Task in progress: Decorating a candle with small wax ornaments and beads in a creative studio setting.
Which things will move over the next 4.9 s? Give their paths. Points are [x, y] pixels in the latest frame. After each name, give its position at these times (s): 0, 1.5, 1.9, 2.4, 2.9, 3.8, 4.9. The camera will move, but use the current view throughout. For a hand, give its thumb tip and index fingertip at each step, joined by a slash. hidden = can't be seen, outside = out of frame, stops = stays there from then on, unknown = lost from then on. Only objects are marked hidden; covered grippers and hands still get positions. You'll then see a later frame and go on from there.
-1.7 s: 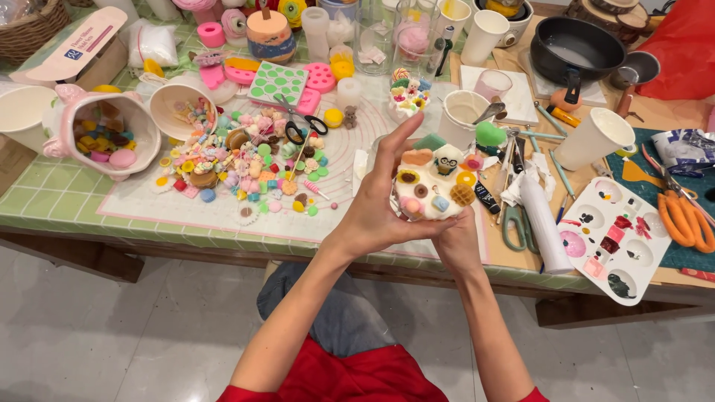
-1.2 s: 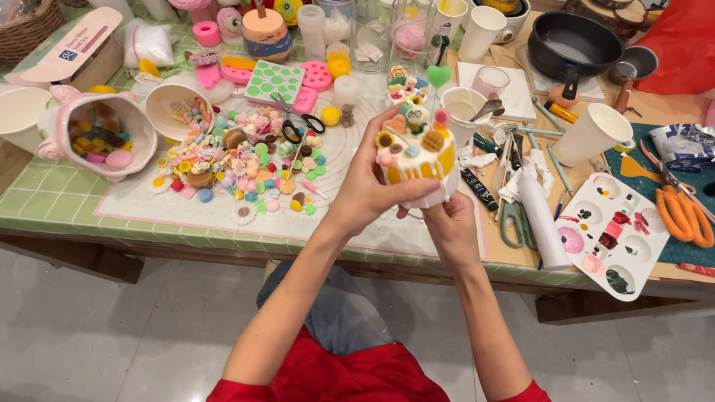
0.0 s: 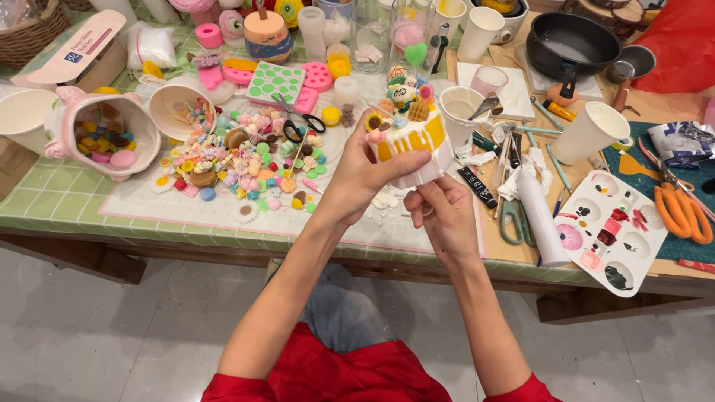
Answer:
decorated yellow and white cake candle: [410, 141] [418, 152] [421, 151] [396, 119] [364, 92] outside outside
left hand: [419, 157]/[405, 111] [444, 180]/[413, 118] [441, 177]/[422, 121] [399, 129]/[398, 105] [354, 97]/[367, 70] outside outside
right hand: [425, 181]/[413, 181] [426, 106]/[437, 102] [433, 74]/[438, 70] [481, 47]/[490, 1] [387, 155]/[388, 148] [461, 36]/[453, 29] outside

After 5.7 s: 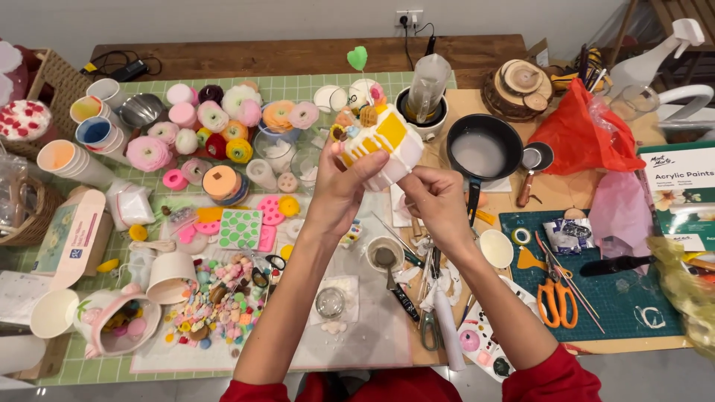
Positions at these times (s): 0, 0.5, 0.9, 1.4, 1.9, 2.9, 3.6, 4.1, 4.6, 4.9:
decorated yellow and white cake candle: [378, 142] [360, 109] [341, 88] [354, 93] [364, 110] [405, 128] [366, 154] [351, 163] stops
clear measuring jug of melted wax: [427, 87] [427, 87] [424, 81] [429, 79] [456, 71] [438, 155] [434, 152] [419, 151] [407, 152] [402, 152]
left hand: [380, 157]/[368, 121] [366, 117]/[352, 90] [373, 115]/[300, 39] [375, 121]/[335, 54] [385, 138]/[343, 65] [433, 150]/[375, 105] [391, 176]/[332, 139] [392, 184]/[329, 134] [392, 181]/[331, 130] [392, 181]/[334, 130]
right hand: [402, 177]/[398, 192] [447, 126]/[440, 127] [423, 106]/[436, 103] [424, 96]/[419, 100] [459, 94]/[452, 100] [440, 206]/[433, 208] [446, 208]/[443, 204] [444, 204]/[444, 203] [439, 205]/[440, 203] [437, 205]/[439, 201]

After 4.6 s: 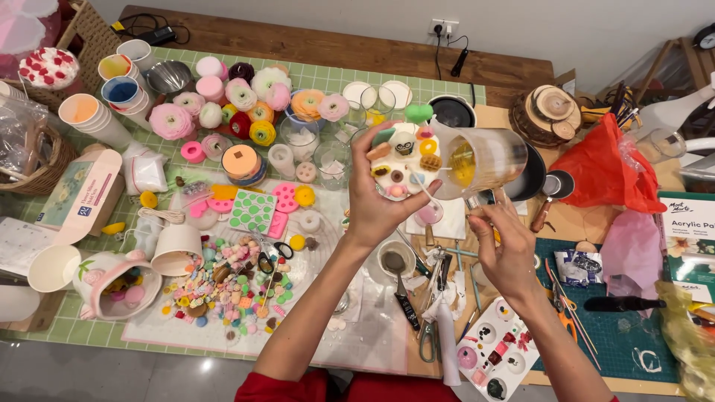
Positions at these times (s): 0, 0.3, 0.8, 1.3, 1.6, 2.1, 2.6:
decorated yellow and white cake candle: [403, 160] [406, 162] [410, 151] [428, 99] [449, 67] [452, 64] [464, 91]
clear measuring jug of melted wax: [481, 161] [477, 158] [491, 150] [525, 139] [555, 117] [502, 79] [519, 85]
left hand: [439, 186]/[389, 125] [438, 186]/[391, 125] [442, 176]/[394, 119] [458, 118]/[417, 80] [469, 78]/[438, 44] [472, 79]/[440, 48] [485, 118]/[448, 57]
right hand: [473, 217]/[475, 215] [472, 217]/[474, 213] [476, 212]/[476, 209] [478, 202]/[470, 200] [496, 170]/[485, 175] [468, 118]/[460, 123] [489, 127]/[503, 119]

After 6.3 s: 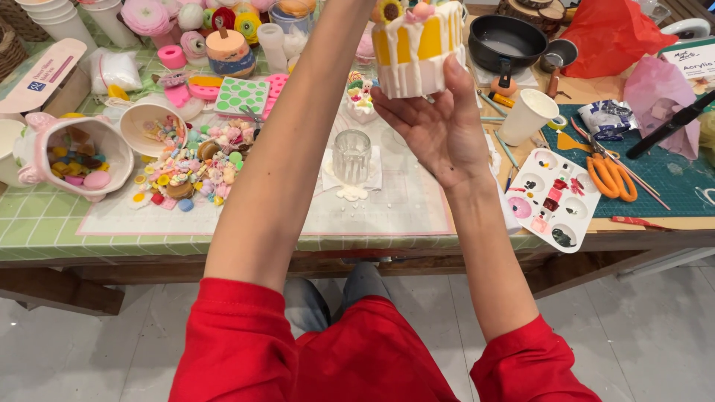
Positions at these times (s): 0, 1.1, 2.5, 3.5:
decorated yellow and white cake candle: [417, 47] [452, 26] [449, 37] [440, 143]
right hand: [459, 65]/[399, 60] [498, 50]/[426, 43] [496, 62]/[429, 36] [465, 189]/[427, 127]

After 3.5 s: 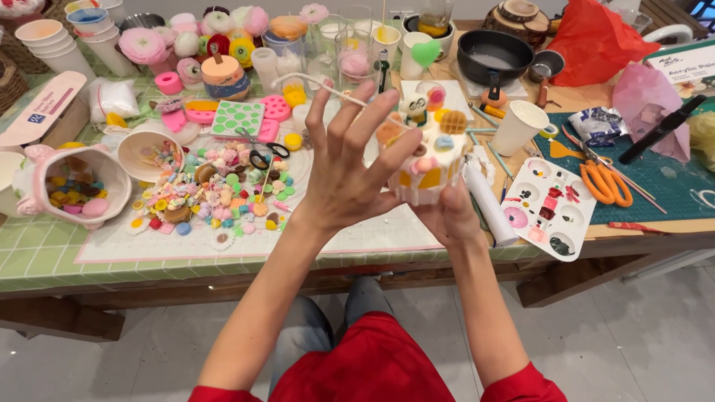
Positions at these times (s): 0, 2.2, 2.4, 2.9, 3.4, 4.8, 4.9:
decorated yellow and white cake candle: [426, 151] [411, 44] [410, 51] [418, 62] [414, 102] [404, 237] [405, 237]
left hand: [418, 164]/[417, 131] [390, 100]/[372, 6] [394, 103]/[374, 12] [400, 117]/[380, 16] [372, 110]/[343, 11] [427, 198]/[419, 192] [425, 196]/[418, 190]
right hand: [450, 192]/[414, 137] [468, 26]/[382, 26] [465, 35]/[391, 32] [466, 78]/[399, 49] [453, 118]/[412, 88] [400, 281]/[393, 215] [401, 281]/[394, 214]

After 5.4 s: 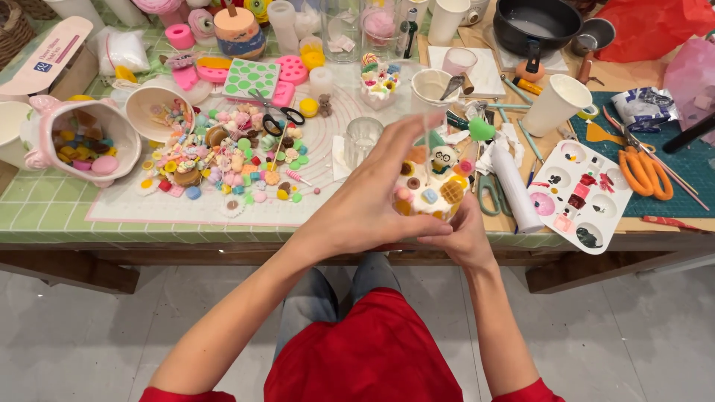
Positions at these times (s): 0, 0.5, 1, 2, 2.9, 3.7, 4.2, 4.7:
decorated yellow and white cake candle: [432, 188] [436, 193] [431, 192] [391, 166] [397, 164] [466, 172] [477, 220] [479, 221]
left hand: [446, 231]/[436, 116] [422, 195]/[422, 181] [422, 191]/[417, 179] [401, 183]/[391, 110] [419, 194]/[394, 100] [382, 181]/[380, 153] [441, 188]/[457, 177] [431, 204]/[459, 179]
right hand: [421, 241]/[426, 180] [415, 243]/[419, 187] [411, 239]/[418, 185] [395, 218]/[411, 132] [442, 159]/[388, 146] [488, 157]/[444, 151] [498, 187]/[466, 188] [519, 198]/[477, 187]

